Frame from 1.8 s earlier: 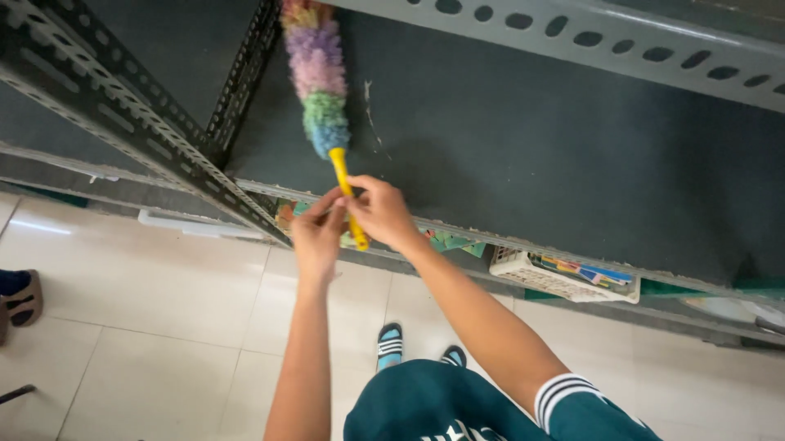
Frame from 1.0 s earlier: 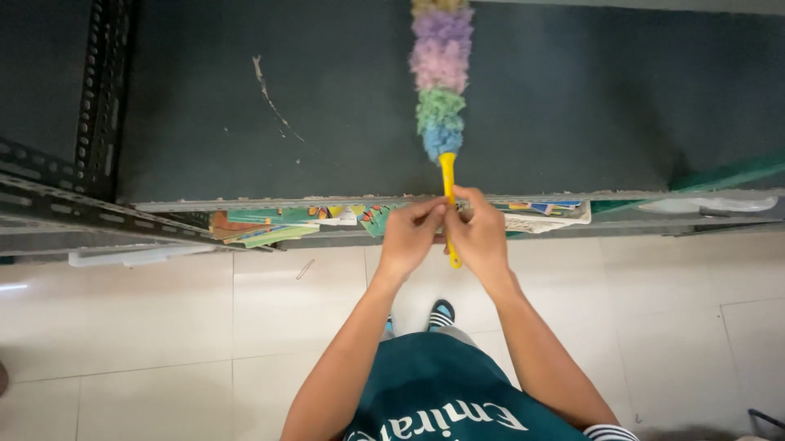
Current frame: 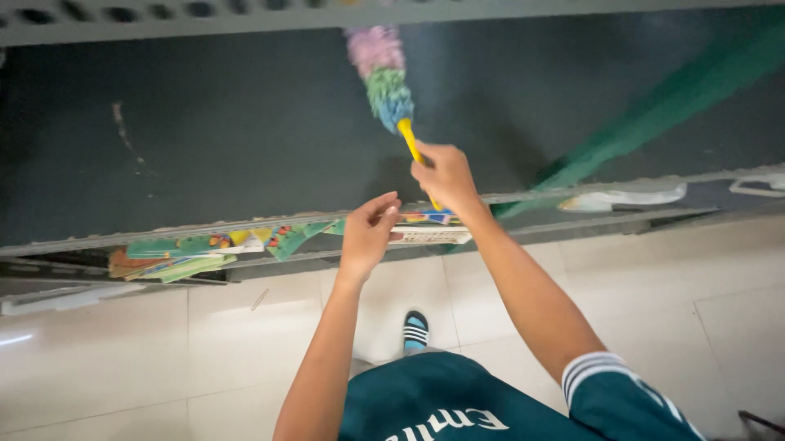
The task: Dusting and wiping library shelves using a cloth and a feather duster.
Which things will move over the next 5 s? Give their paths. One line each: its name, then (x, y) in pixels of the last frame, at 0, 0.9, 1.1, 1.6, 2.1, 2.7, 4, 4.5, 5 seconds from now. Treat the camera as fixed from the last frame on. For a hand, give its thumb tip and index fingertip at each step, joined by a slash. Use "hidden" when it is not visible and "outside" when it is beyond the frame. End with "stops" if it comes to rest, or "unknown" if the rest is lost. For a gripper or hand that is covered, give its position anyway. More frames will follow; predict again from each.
rainbow feather duster with yellow handle: (388, 88) (516, 149) (449, 166) (470, 254) (511, 243) (542, 249) (724, 210) (781, 208) outside
left hand: (394, 209)/(395, 193) (438, 247)/(444, 242) (435, 266)/(441, 258) (444, 299)/(453, 291) (484, 302)/(490, 298) (601, 326)/(592, 312) (622, 316)/(612, 304) (723, 324)/(708, 313) (754, 324)/(734, 312)
right hand: (415, 163)/(413, 144) (519, 240)/(520, 218) (482, 263)/(480, 237) (523, 383)/(527, 353) (574, 351)/(576, 323) (615, 333)/(612, 321) outside outside outside

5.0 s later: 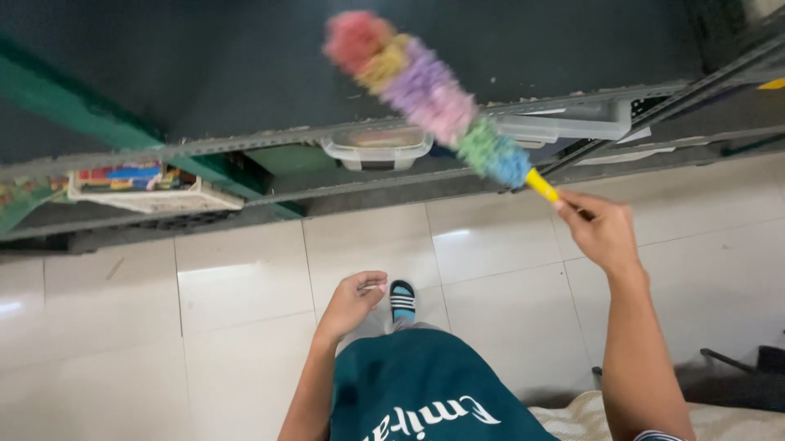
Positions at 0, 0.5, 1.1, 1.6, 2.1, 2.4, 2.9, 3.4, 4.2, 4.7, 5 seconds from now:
rainbow feather duster with yellow handle: (466, 132) (473, 105) (484, 31) outside outside outside (554, 87) (611, 108) (569, 90) (473, 55) (426, 88)
left hand: (384, 288)/(386, 275) (380, 261)/(384, 253) (449, 196)/(452, 186) (541, 123)/(533, 98) (512, 160)/(512, 150) (488, 162)/(487, 154) (525, 166)/(523, 157) (534, 193)/(534, 187) (491, 202)/(493, 195) (455, 191)/(458, 189) (459, 205)/(461, 191)
right hand: (558, 205)/(563, 191) (534, 195)/(537, 180) (499, 135)/(503, 116) (518, 43)/(517, 32) (555, 59)/(558, 41) (494, 3)/(490, 2) (603, 199)/(602, 178) (641, 218)/(639, 202) (606, 193)/(608, 172) (499, 153)/(502, 128) (464, 194)/(466, 175)

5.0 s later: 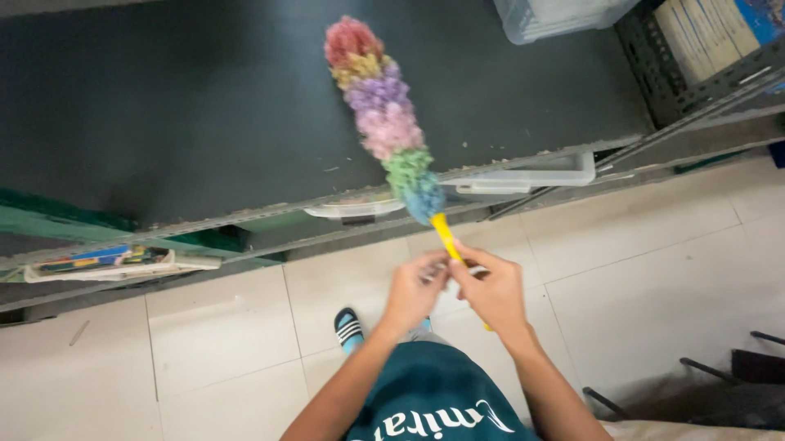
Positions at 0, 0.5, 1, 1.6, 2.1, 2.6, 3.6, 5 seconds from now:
rainbow feather duster with yellow handle: (405, 163) (342, 100) (349, 170) (192, 107) (177, 159) (140, 192) outside outside
left hand: (445, 269)/(446, 254) (372, 212)/(370, 181) (384, 304)/(387, 268) (275, 236)/(251, 205) (249, 266)/(243, 233) (201, 302)/(200, 264) (34, 183)/(29, 163) outside
right hand: (451, 265)/(451, 244) (375, 188)/(378, 172) (403, 268)/(405, 250) (255, 177)/(252, 163) (250, 257)/(250, 241) (209, 288)/(217, 271) (45, 169)/(57, 162) outside

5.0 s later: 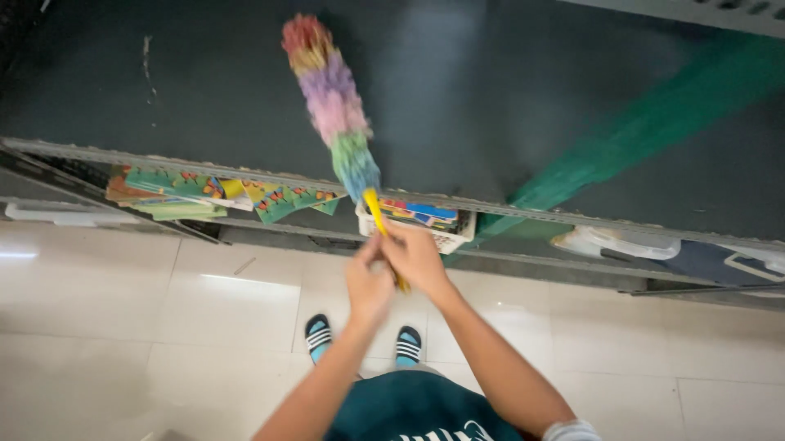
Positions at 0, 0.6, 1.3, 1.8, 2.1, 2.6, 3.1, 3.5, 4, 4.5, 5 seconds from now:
rainbow feather duster with yellow handle: (348, 147) (381, 95) (328, 132) (259, 28) (137, 3) (40, 23) (95, 42) outside (55, 92) outside (40, 122)
left hand: (390, 257)/(383, 230) (377, 184)/(387, 174) (330, 254)/(331, 231) (266, 116)/(277, 105) (163, 83)/(175, 76) (86, 127)/(97, 113) (117, 148)/(127, 135) (10, 193)/(24, 175) (36, 201)/(64, 165) outside (20, 238)/(42, 204)
right hand: (383, 238)/(381, 219) (369, 164)/(378, 159) (329, 235)/(338, 216) (260, 94)/(270, 93) (159, 66)/(170, 58) (92, 105)/(99, 101) (116, 121)/(126, 108) (18, 183)/(31, 163) (66, 187)/(84, 166) outside/(1, 225) (19, 223)/(41, 199)

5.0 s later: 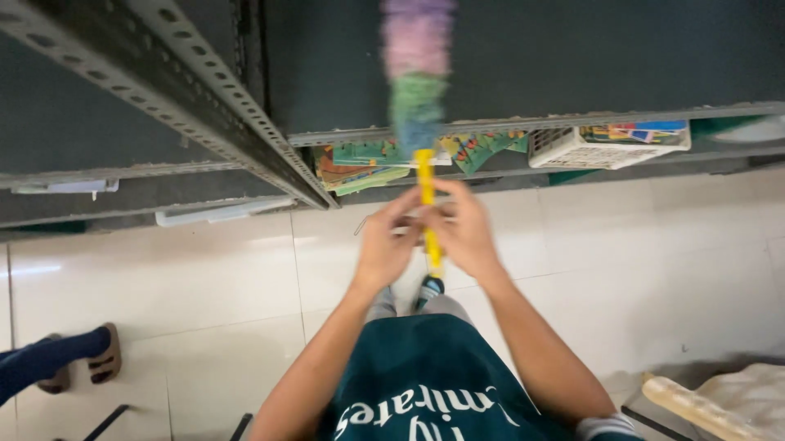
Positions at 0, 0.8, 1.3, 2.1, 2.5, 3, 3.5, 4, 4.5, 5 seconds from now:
rainbow feather duster with yellow handle: (418, 98) (548, 157) (531, 219) (601, 103) (654, 109) (728, 65) outside outside outside outside
left hand: (423, 227)/(427, 189) (480, 288)/(466, 253) (504, 303)/(492, 272) outside (700, 198)/(699, 185) (717, 174)/(716, 153) outside (735, 82)/(737, 71) outside outside
right hand: (425, 212)/(429, 183) (549, 266)/(551, 234) (590, 333)/(584, 302) (611, 209)/(609, 185) (667, 219)/(662, 197) (719, 164)/(706, 146) outside (731, 71)/(729, 60) outside (777, 105)/(767, 101)

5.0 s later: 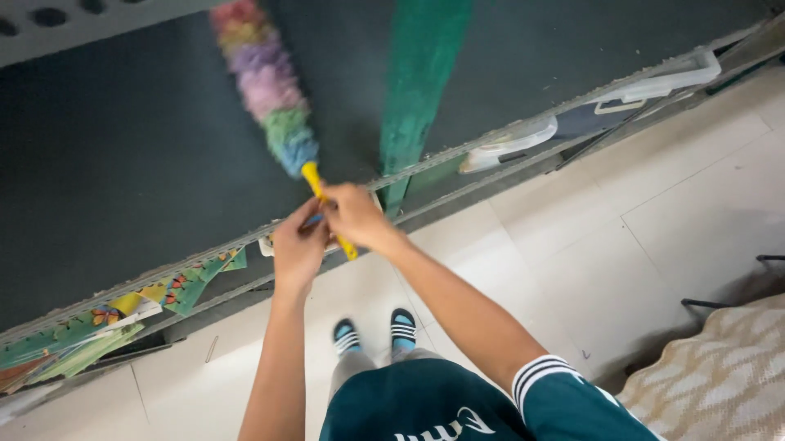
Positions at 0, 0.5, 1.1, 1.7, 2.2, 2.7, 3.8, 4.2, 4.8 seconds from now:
rainbow feather duster with yellow handle: (285, 125) (352, 140) (298, 132) (367, 151) (418, 15) (491, 109) (622, 23) (616, 72) outside
left hand: (330, 220)/(329, 198) (379, 244)/(380, 218) (337, 234)/(325, 208) (365, 119)/(367, 115) (371, 126)/(372, 121) (466, 217)/(466, 211) (635, 112)/(629, 94) (685, 168)/(667, 143) outside
right hand: (324, 204)/(323, 199) (377, 226)/(374, 202) (368, 236)/(362, 223) (407, 112)/(402, 118) (419, 93)/(421, 105) (536, 200)/(530, 184) (630, 97)/(618, 90) (674, 148)/(659, 135) outside

